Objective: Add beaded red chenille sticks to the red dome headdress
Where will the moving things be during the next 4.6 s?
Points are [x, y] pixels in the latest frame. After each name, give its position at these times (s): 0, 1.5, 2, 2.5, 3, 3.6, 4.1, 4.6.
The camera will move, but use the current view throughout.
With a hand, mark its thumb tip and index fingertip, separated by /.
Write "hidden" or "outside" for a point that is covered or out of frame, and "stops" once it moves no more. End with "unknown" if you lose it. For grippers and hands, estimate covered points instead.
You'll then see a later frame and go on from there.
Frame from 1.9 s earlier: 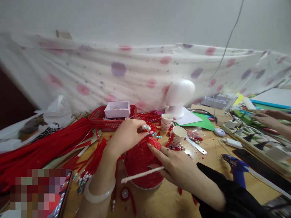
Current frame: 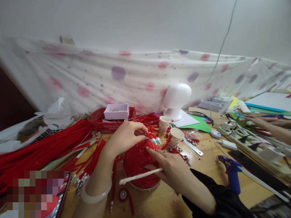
pale wooden stick: [141, 176] [141, 163] [140, 175] [140, 169] [141, 160] [184, 193] [166, 129] [160, 122]
red chenille ornament with white and blue beads: [151, 138] [147, 134] [147, 135] [147, 135] [146, 136] [146, 137] [147, 137] [155, 135]
right hand: [148, 164]/[146, 148] [147, 163]/[145, 146] [146, 163]/[144, 149] [146, 161]/[144, 146] [147, 161]/[145, 145] [183, 171]/[175, 168] [161, 144]/[157, 137] [155, 137]/[152, 136]

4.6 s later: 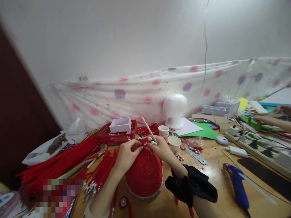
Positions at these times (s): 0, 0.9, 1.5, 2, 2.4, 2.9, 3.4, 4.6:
pale wooden stick: [150, 130] [146, 120] [147, 117] [142, 124] [140, 127] [137, 129] [139, 129] [196, 178]
red chenille ornament with white and blue beads: [146, 142] [144, 142] [143, 141] [142, 151] [142, 144] [140, 143] [142, 143] [143, 148]
left hand: [141, 146]/[143, 146] [142, 147]/[142, 142] [141, 147]/[142, 147] [140, 146]/[143, 146] [141, 146]/[143, 143] [142, 146]/[143, 141] [141, 146]/[142, 144] [168, 215]/[174, 216]
right hand: [145, 143]/[144, 143] [143, 135]/[143, 132] [143, 136]/[143, 132] [145, 144]/[141, 136] [144, 141]/[139, 136] [143, 141]/[137, 140] [141, 143]/[138, 141] [191, 172]/[194, 164]

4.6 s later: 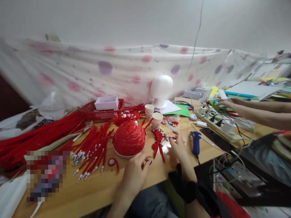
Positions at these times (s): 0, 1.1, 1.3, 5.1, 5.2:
pale wooden stick: [172, 138] [156, 123] stops
left hand: [149, 162]/[153, 163] [104, 148]/[105, 165] [138, 142]/[140, 164] unknown
right hand: [169, 137]/[172, 132] [158, 146]/[156, 142] [138, 154]/[133, 146] [143, 148]/[142, 159] [144, 147]/[144, 159]

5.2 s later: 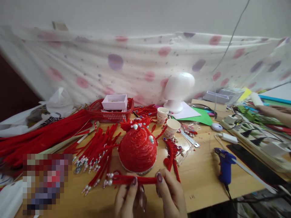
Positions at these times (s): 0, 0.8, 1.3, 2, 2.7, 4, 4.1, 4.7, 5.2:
red chenille sticks with white and pink beads: [135, 180] [126, 167] [124, 167] [131, 186] [125, 191] [123, 190] [122, 191] [121, 200] [117, 186]
left hand: [136, 178]/[136, 179] [144, 170]/[143, 179] [137, 167]/[138, 173] [145, 177]/[145, 181] [146, 180]/[147, 185] [144, 181]/[144, 186] [143, 181]/[143, 188] [137, 176]/[141, 180] [138, 175]/[142, 180]
right hand: [158, 175]/[156, 190] [149, 181]/[146, 189] [158, 172]/[155, 184] [146, 181]/[146, 202] [154, 172]/[153, 183] [154, 179]/[153, 188] [149, 182]/[151, 199] [145, 185]/[145, 197] [145, 181]/[144, 193]

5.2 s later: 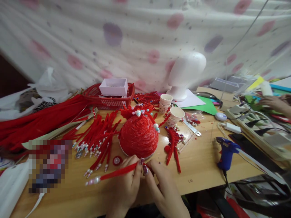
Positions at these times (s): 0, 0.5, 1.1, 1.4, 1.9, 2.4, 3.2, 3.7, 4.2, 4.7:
red chenille sticks with white and pink beads: [118, 173] [125, 191] [126, 185] [129, 183] [116, 176] [140, 185] [109, 157] [120, 166] [121, 180] [120, 185]
left hand: [139, 162]/[143, 166] [142, 168]/[142, 179] [145, 166]/[147, 171] [143, 164]/[147, 163] [131, 161]/[133, 158] [154, 166]/[158, 160] [134, 144]/[135, 146] [136, 154]/[141, 158] [145, 165]/[149, 164] [138, 168]/[145, 167]
right hand: [147, 169]/[145, 179] [145, 172]/[150, 186] [149, 171]/[150, 183] [152, 166]/[145, 163] [154, 165]/[146, 159] unknown

